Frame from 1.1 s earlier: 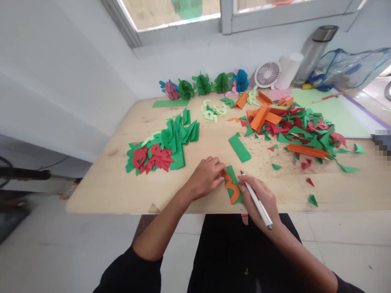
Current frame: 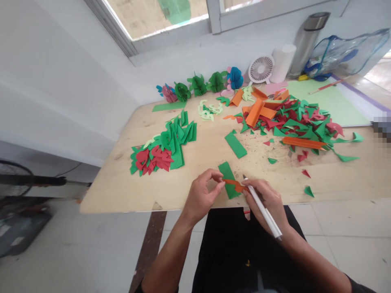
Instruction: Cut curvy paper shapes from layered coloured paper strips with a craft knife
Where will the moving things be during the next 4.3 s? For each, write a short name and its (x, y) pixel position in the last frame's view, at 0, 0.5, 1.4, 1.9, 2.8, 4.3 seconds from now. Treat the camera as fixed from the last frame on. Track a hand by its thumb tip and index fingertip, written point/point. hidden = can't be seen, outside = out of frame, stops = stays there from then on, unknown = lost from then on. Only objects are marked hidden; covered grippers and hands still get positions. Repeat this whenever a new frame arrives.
white pen-shaped craft knife: (263, 208) (277, 201) (276, 201) (285, 200) (273, 196) (247, 195)
orange curvy paper template: (235, 185) (249, 176) (247, 176) (254, 172) (242, 171) (226, 178)
folded green paper strip: (229, 179) (224, 174) (192, 148) (191, 152) stops
folded green paper strip: (236, 144) (236, 144) (236, 144) (234, 142) (225, 172) (229, 177)
left hand: (222, 182)/(223, 181) (229, 192)/(235, 188) (196, 159)/(198, 148) (239, 157)/(239, 155) (220, 182)/(222, 176) (224, 183)/(224, 177)
right hand: (246, 190)/(242, 187) (258, 184)/(255, 178) (257, 184)/(255, 179) (264, 179)/(261, 175) (250, 178)/(250, 173) (235, 182)/(232, 177)

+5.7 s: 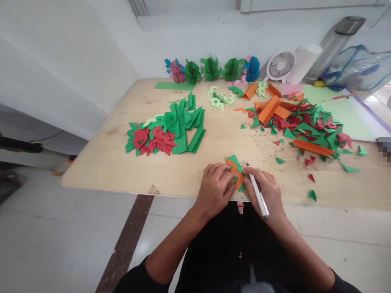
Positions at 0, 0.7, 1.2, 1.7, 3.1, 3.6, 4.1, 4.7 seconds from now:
white pen-shaped craft knife: (258, 193) (260, 195) (257, 200) (256, 199) (247, 196) stops
left hand: (234, 183)/(235, 181) (232, 181)/(233, 181) (228, 182)/(231, 180) (233, 186)/(234, 181) (235, 183)/(232, 172) stops
right hand: (246, 179)/(243, 173) (248, 182)/(244, 175) (247, 185)/(242, 179) (246, 185)/(241, 179) (241, 185)/(233, 173) stops

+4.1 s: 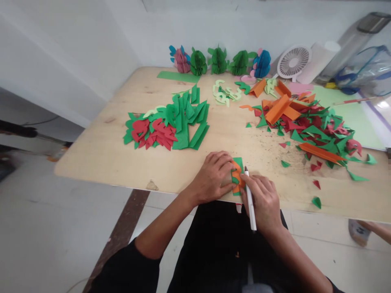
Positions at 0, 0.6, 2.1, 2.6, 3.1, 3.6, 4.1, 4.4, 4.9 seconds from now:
white pen-shaped craft knife: (250, 199) (251, 200) (247, 193) (248, 192) (248, 192) (248, 193) (253, 197) stops

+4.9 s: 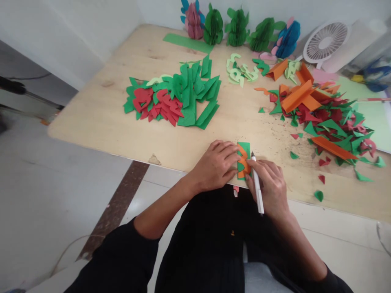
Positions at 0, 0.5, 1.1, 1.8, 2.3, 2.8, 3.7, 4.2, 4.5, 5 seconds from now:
right hand: (249, 174)/(245, 162) (248, 175)/(245, 162) (250, 175)/(248, 164) (250, 176)/(246, 163) (250, 176)/(246, 164) (249, 176)/(246, 165) (246, 177)/(243, 170) stops

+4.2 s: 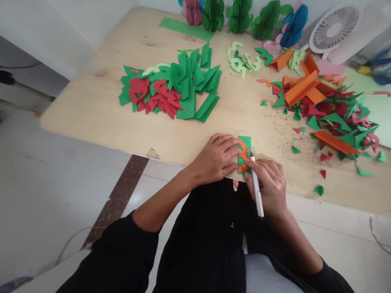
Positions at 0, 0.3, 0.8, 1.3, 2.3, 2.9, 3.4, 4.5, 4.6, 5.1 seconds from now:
white pen-shaped craft knife: (257, 185) (256, 185) (256, 185) (256, 185) (256, 185) (256, 186) (256, 186) (263, 186) (274, 183) (273, 155)
right hand: (248, 172)/(244, 165) (247, 172)/(245, 165) (248, 172)/(244, 165) (248, 172)/(243, 164) (248, 172)/(244, 165) (248, 172)/(244, 166) (249, 172)/(243, 164) (250, 171)/(245, 162) (257, 165)/(250, 158) (254, 142)/(252, 137)

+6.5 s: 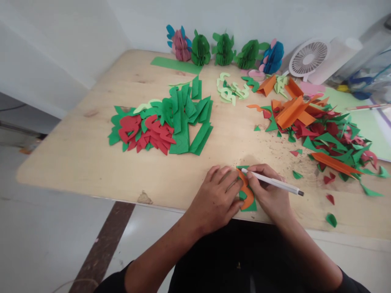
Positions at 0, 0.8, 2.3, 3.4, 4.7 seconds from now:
white pen-shaped craft knife: (272, 181) (270, 181) (272, 182) (270, 190) (276, 186)

